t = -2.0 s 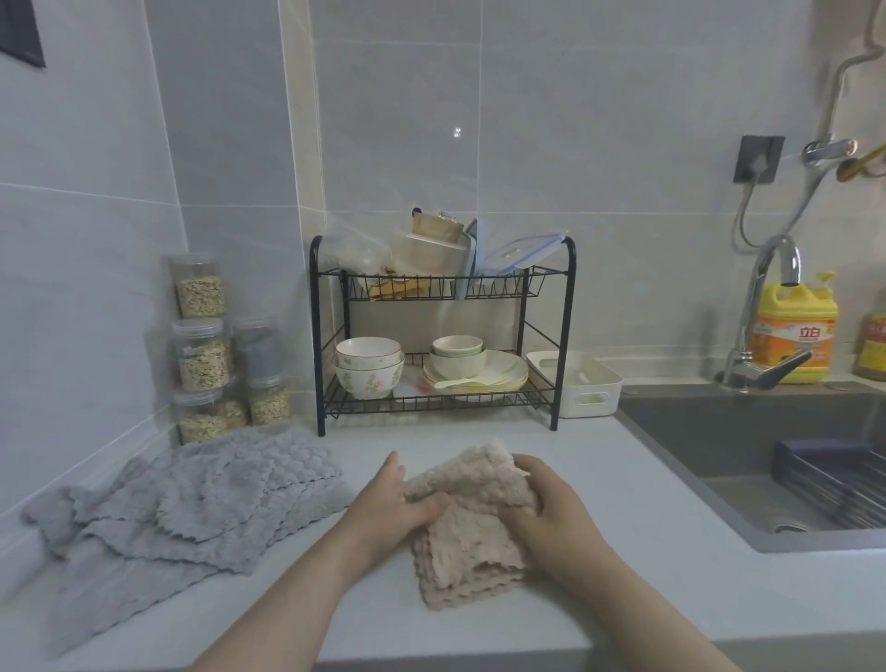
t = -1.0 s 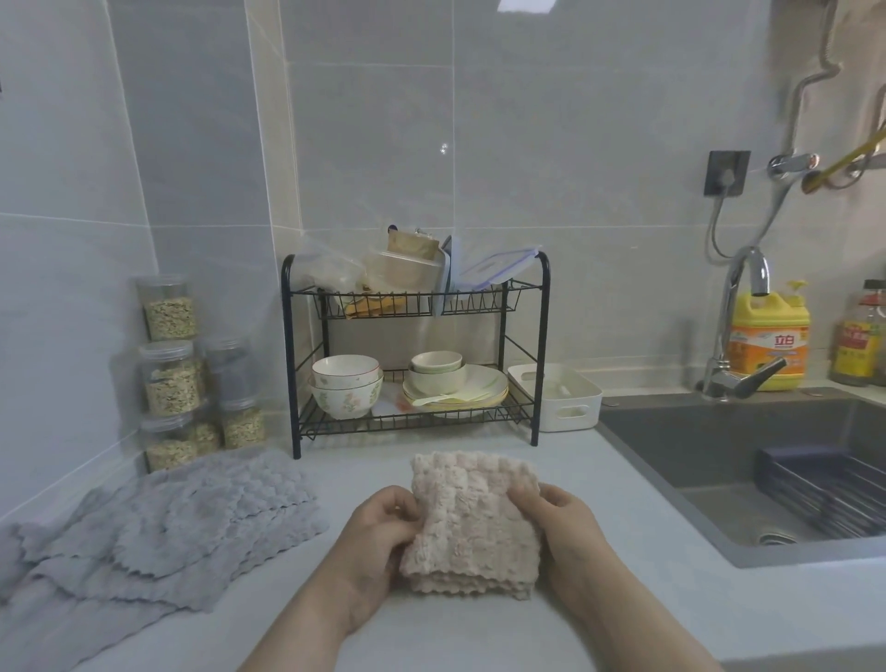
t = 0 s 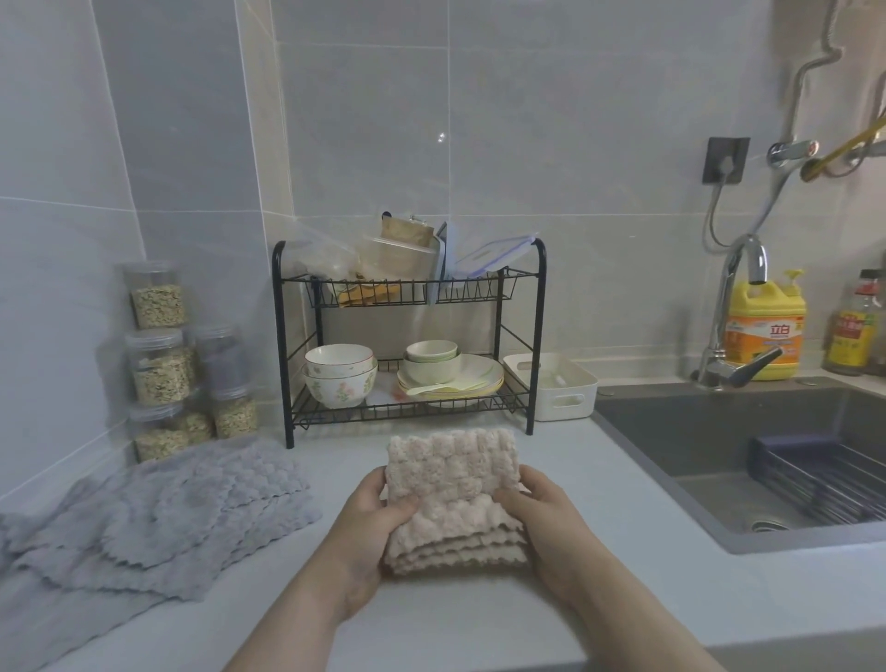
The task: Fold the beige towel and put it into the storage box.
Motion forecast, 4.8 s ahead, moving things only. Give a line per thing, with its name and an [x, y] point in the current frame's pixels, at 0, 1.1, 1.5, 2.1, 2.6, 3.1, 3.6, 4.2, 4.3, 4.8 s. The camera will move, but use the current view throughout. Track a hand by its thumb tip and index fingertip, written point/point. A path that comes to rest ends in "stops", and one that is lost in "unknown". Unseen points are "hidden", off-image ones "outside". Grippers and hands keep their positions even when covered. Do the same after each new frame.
beige towel: [454, 499] [453, 504] [454, 495] [450, 510] [565, 362] outside hidden hidden hidden hidden
left hand: [423, 499]/[424, 473] [414, 520]/[410, 485] [413, 508]/[410, 477] [416, 504]/[423, 483] [511, 336]/[523, 318] outside unknown
right hand: [491, 499]/[482, 481] [488, 507]/[499, 469] [490, 507]/[493, 477] [489, 501]/[482, 475] [626, 345]/[625, 334] outside unknown

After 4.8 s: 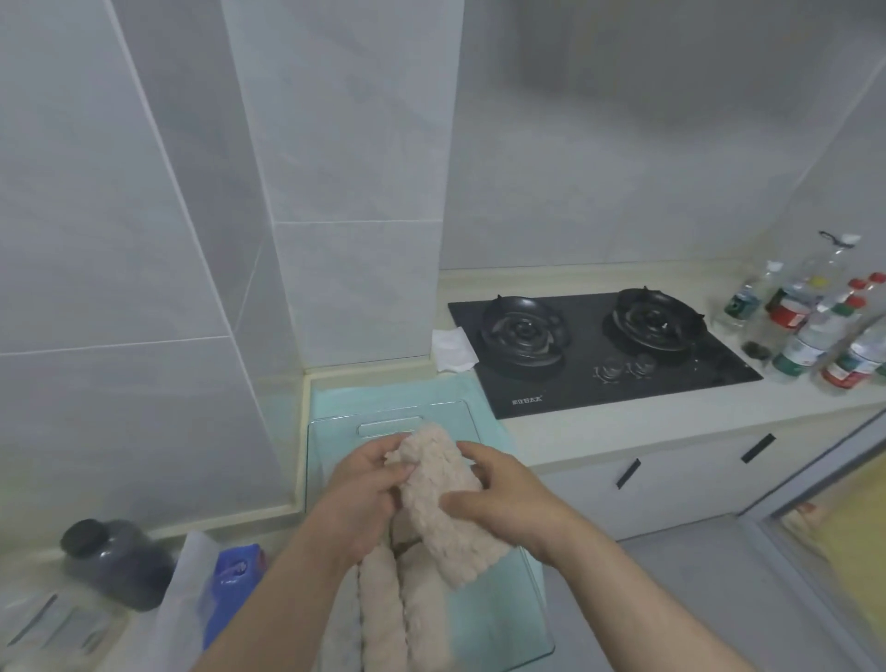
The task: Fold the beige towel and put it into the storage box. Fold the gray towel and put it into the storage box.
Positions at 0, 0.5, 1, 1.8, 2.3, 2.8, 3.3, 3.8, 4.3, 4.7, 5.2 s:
beige towel: [443, 502] [457, 588] [439, 598] [454, 604] [450, 606] [455, 603] [495, 591] [495, 591] [495, 591] hidden hidden
left hand: [415, 470]/[423, 442] [387, 570]/[396, 581] [378, 589]/[395, 586] [386, 587]/[389, 580] [383, 597]/[394, 573] [373, 560]/[374, 532] [327, 467]/[348, 465] outside/[411, 654] unknown
right hand: [443, 505]/[436, 461] [472, 564]/[462, 543] [428, 595]/[451, 550] [425, 593]/[411, 599] [432, 591]/[421, 592] [445, 559]/[442, 535] [477, 439]/[463, 430] [553, 479]/[544, 478] unknown

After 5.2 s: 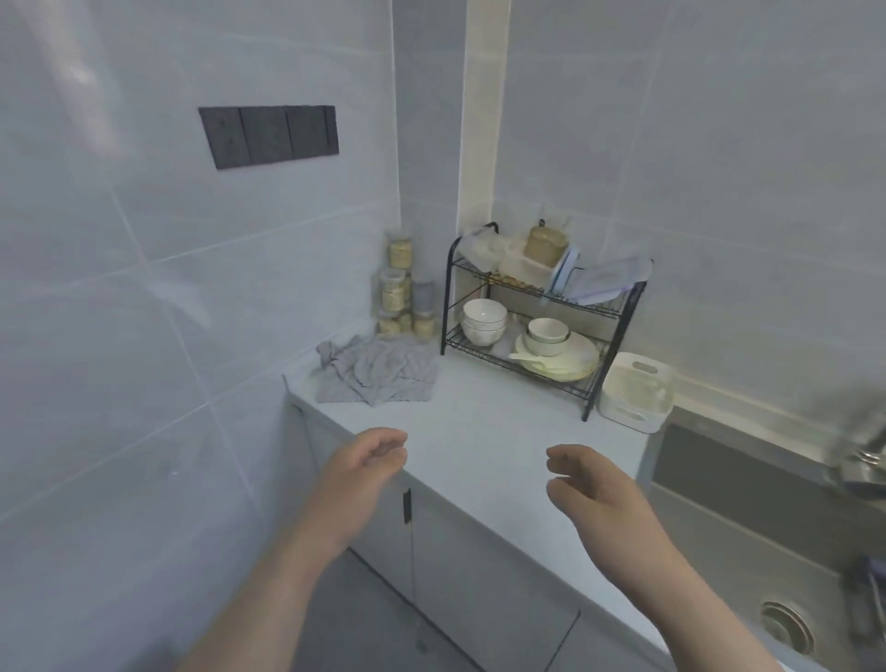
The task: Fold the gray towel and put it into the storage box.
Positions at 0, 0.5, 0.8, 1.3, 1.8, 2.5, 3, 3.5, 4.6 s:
gray towel: [381, 366] [381, 366] [381, 366] [381, 366] [375, 363] [364, 356] [438, 391] [469, 397] [492, 452]
left hand: [401, 451]/[413, 439] [404, 341]/[406, 339] [380, 318]/[381, 316] [363, 352]/[372, 348] [363, 371]/[367, 358] [376, 331]/[375, 335] [407, 334]/[408, 340] [435, 373]/[428, 378] [474, 377]/[470, 383]
right hand: [554, 480]/[543, 450] [506, 349]/[501, 332] [464, 324]/[460, 311] [402, 345]/[398, 340] [375, 373]/[380, 365] [370, 347]/[375, 342] [475, 337]/[469, 336] [505, 412]/[495, 416] [556, 420]/[563, 423]

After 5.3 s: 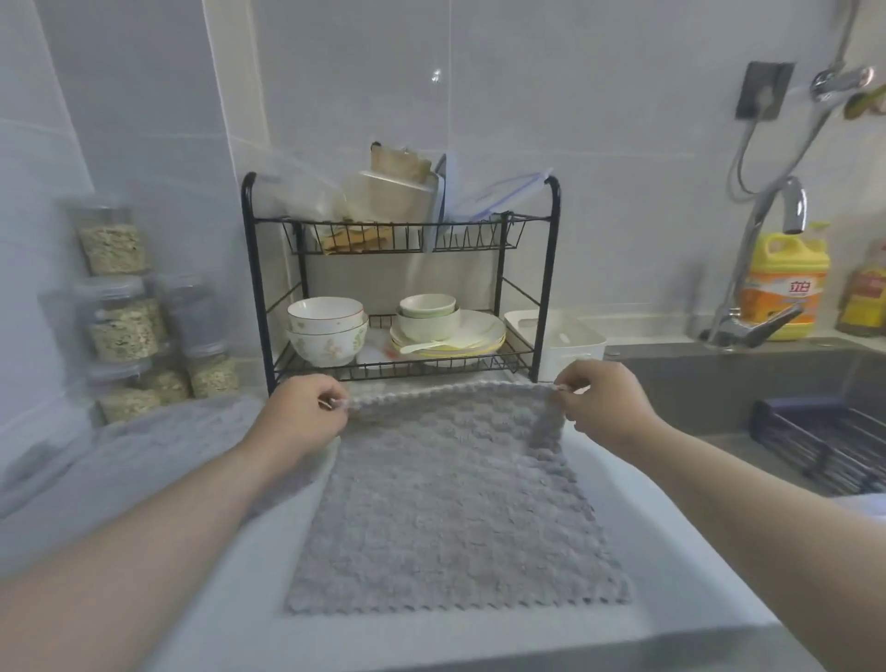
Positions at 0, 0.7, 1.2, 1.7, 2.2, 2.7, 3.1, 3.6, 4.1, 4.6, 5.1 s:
gray towel: [454, 499] [457, 542] [459, 553] [455, 554] [455, 554] [471, 542] [479, 535] [507, 519] [533, 514] [451, 548] [432, 548]
left hand: [339, 408]/[349, 410] [302, 564]/[297, 575] [298, 598]/[290, 596] [343, 548]/[363, 491] [361, 570]/[356, 489] [358, 571]/[360, 502] [355, 562]/[364, 503] [483, 518]/[488, 509] [523, 556]/[502, 463] [400, 536]/[395, 517] [384, 544]/[403, 467]
right hand: [561, 388]/[556, 397] [624, 566]/[593, 532] [633, 606]/[617, 589] [588, 552]/[571, 495] [582, 565]/[590, 501] [605, 497]/[597, 460] [540, 427]/[531, 393] [536, 389]/[524, 359] [583, 413]/[567, 376] [409, 447]/[411, 416] [424, 472]/[410, 426]

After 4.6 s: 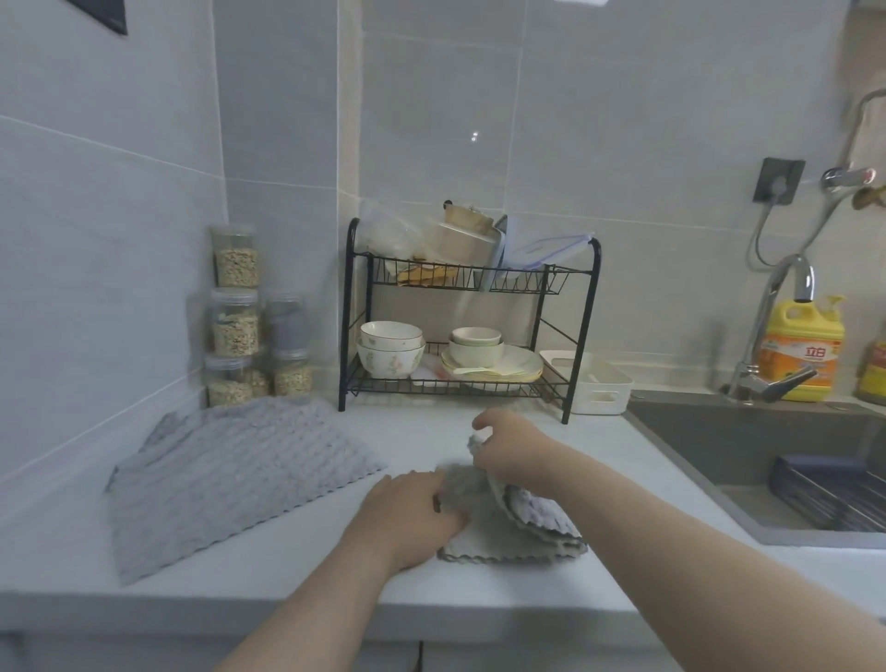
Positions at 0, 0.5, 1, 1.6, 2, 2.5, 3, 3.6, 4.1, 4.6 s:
gray towel: [509, 518] [498, 511] [487, 507] [492, 508] [490, 508] [496, 510] [496, 510] [499, 513] [515, 469] [526, 468]
left hand: [465, 510]/[455, 499] [450, 516]/[465, 459] [446, 491]/[458, 498] [438, 515]/[457, 477] [439, 505]/[459, 453] [469, 489]/[478, 464] [471, 517]/[456, 466] [493, 491]/[490, 466] [477, 464]/[475, 449] [476, 467]/[485, 451]
right hand: [473, 441]/[472, 420] [490, 458]/[477, 423] [510, 513]/[522, 510] [550, 541]/[510, 488] [547, 543]/[499, 495] [537, 469]/[520, 441] [507, 511]/[508, 470] [529, 506]/[525, 470] [543, 482]/[545, 494] [562, 476]/[550, 450]

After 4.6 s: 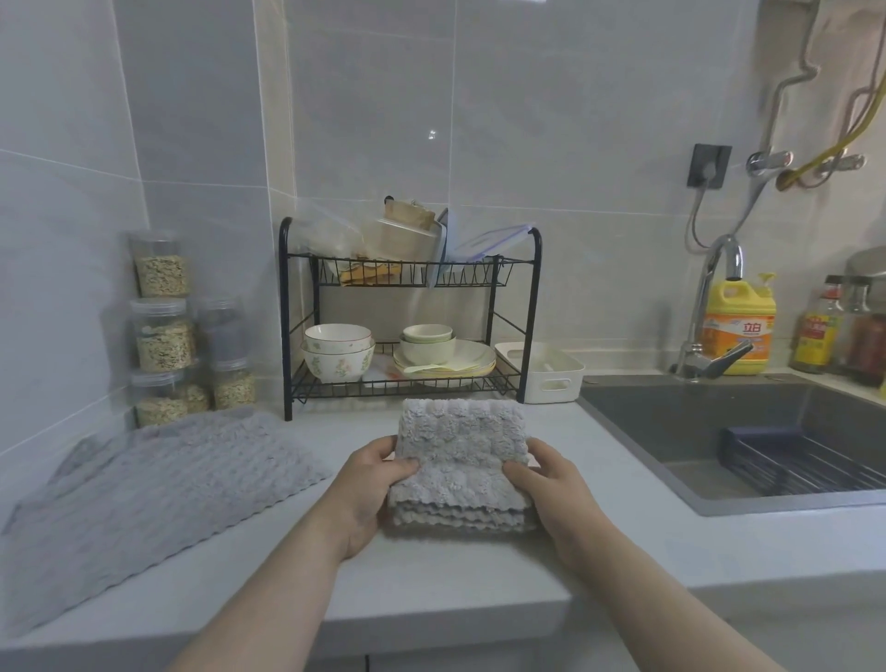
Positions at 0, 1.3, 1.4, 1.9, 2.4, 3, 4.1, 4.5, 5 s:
gray towel: [461, 464] [456, 472] [456, 470] [469, 462] [468, 463] [467, 439] outside outside outside
left hand: [420, 467]/[429, 450] [428, 484]/[420, 456] [426, 481]/[420, 452] [420, 472]/[419, 457] [419, 471]/[418, 450] [418, 476]/[417, 453] outside outside outside
right hand: [506, 468]/[493, 443] [478, 489]/[483, 462] [473, 492]/[485, 461] [499, 466]/[515, 449] [507, 476]/[511, 451] [508, 468]/[518, 456] outside unknown

